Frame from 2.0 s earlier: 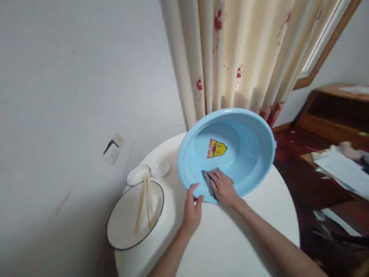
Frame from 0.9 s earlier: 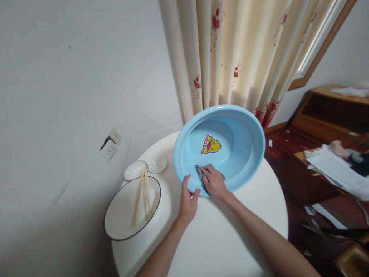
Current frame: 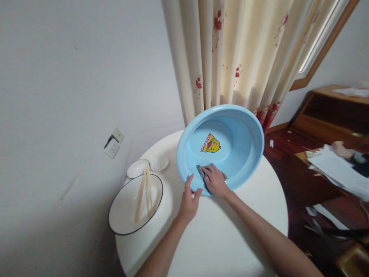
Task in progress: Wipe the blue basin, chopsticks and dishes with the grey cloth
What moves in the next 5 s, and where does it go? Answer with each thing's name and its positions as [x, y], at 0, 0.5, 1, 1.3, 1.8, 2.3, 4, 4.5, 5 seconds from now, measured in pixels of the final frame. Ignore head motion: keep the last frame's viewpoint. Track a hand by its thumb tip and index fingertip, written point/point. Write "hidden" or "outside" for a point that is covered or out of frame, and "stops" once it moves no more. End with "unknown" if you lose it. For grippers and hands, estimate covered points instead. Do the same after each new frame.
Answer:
grey cloth: [209, 174] [219, 171] [220, 171] [207, 173] [220, 171] [219, 171] [215, 172] [206, 174] [210, 173]
left hand: [199, 188]/[192, 176] [196, 186]/[190, 173] [198, 188]/[191, 174] [199, 188]/[195, 175] [196, 187]/[190, 174] [198, 187]/[188, 174] [197, 185]/[188, 173] [196, 186]/[189, 174] [191, 185]/[184, 174]
right hand: [205, 175]/[200, 168] [212, 173]/[209, 168] [212, 172]/[211, 168] [205, 174]/[201, 167] [213, 173]/[210, 167] [212, 173]/[211, 168] [210, 173]/[208, 168] [204, 174]/[199, 168] [207, 174]/[203, 168]

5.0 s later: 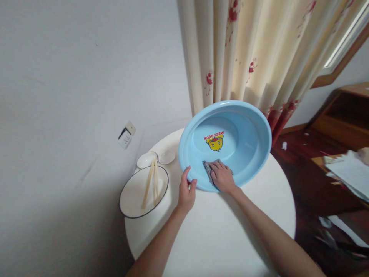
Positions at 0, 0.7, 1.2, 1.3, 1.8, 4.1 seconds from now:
left hand: [195, 179]/[189, 168] [202, 184]/[192, 169] [203, 184]/[197, 170] [202, 184]/[197, 170] [201, 183]/[196, 169] [206, 185]/[196, 169]

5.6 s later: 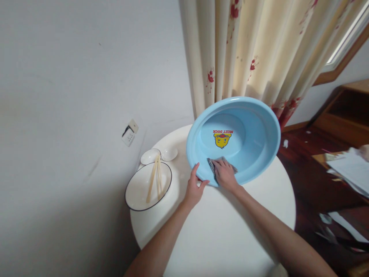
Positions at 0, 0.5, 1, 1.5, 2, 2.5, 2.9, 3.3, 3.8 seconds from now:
grey cloth: [219, 167] [215, 167] [230, 164] [225, 165] [218, 166] [229, 164] [216, 167] [215, 167] [224, 166]
right hand: [216, 168]/[212, 161] [213, 167]/[208, 161] [225, 165]/[221, 161] [219, 165]/[216, 160] [216, 166]/[212, 161] [223, 164]/[221, 161] [212, 168]/[208, 162] [212, 168]/[207, 162] [220, 166]/[218, 163]

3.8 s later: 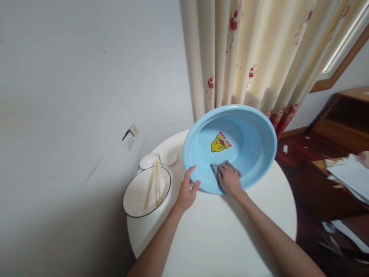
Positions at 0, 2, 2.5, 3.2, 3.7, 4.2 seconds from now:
grey cloth: [224, 171] [216, 174] [228, 170] [224, 171] [213, 172] [224, 170]
left hand: [198, 181]/[194, 167] [202, 183]/[194, 169] [199, 181]/[190, 167] [207, 185]/[204, 170] [201, 182]/[197, 167] [202, 182]/[194, 168]
right hand: [220, 171]/[218, 168] [212, 173]/[208, 168] [220, 170]/[219, 168] [217, 170]/[216, 166] [210, 173]/[206, 166] [218, 170]/[217, 167]

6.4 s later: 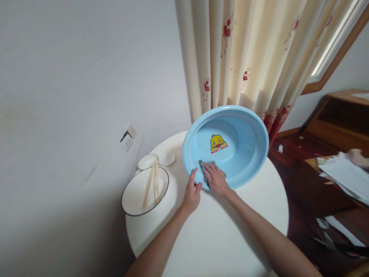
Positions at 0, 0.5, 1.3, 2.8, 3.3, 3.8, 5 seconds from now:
light blue plastic basin with duck print: [225, 148] [226, 148] [226, 149] hidden [223, 151] [223, 152] [213, 154]
grey cloth: [209, 171] [223, 170] [209, 173] [221, 171] [212, 173] [211, 175] [197, 160]
right hand: [205, 172]/[203, 165] [216, 171]/[215, 167] [205, 174]/[202, 166] [214, 172]/[213, 169] [204, 178]/[204, 170] [205, 175]/[204, 176] [198, 173]/[191, 163]

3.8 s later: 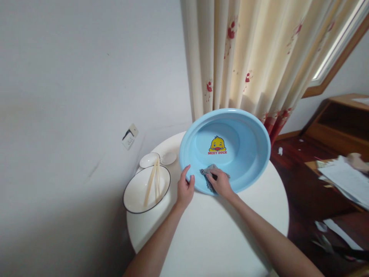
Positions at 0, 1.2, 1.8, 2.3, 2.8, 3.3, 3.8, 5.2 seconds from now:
light blue plastic basin with duck print: [225, 152] [215, 153] [218, 156] stops
grey cloth: [212, 175] [199, 159] [200, 142] [198, 152] [215, 140] [210, 140] [199, 158] [204, 140]
left hand: [194, 176]/[190, 167] [185, 176]/[183, 170] [186, 178]/[183, 170] [186, 178]/[184, 169] [186, 176]/[178, 164] [187, 176]/[172, 161] stops
right hand: [207, 174]/[205, 175] [200, 172]/[193, 162] [196, 152]/[194, 141] [197, 162]/[191, 157] [210, 140]/[215, 131] [204, 140]/[207, 131] [201, 170]/[192, 165] [201, 147]/[198, 137]

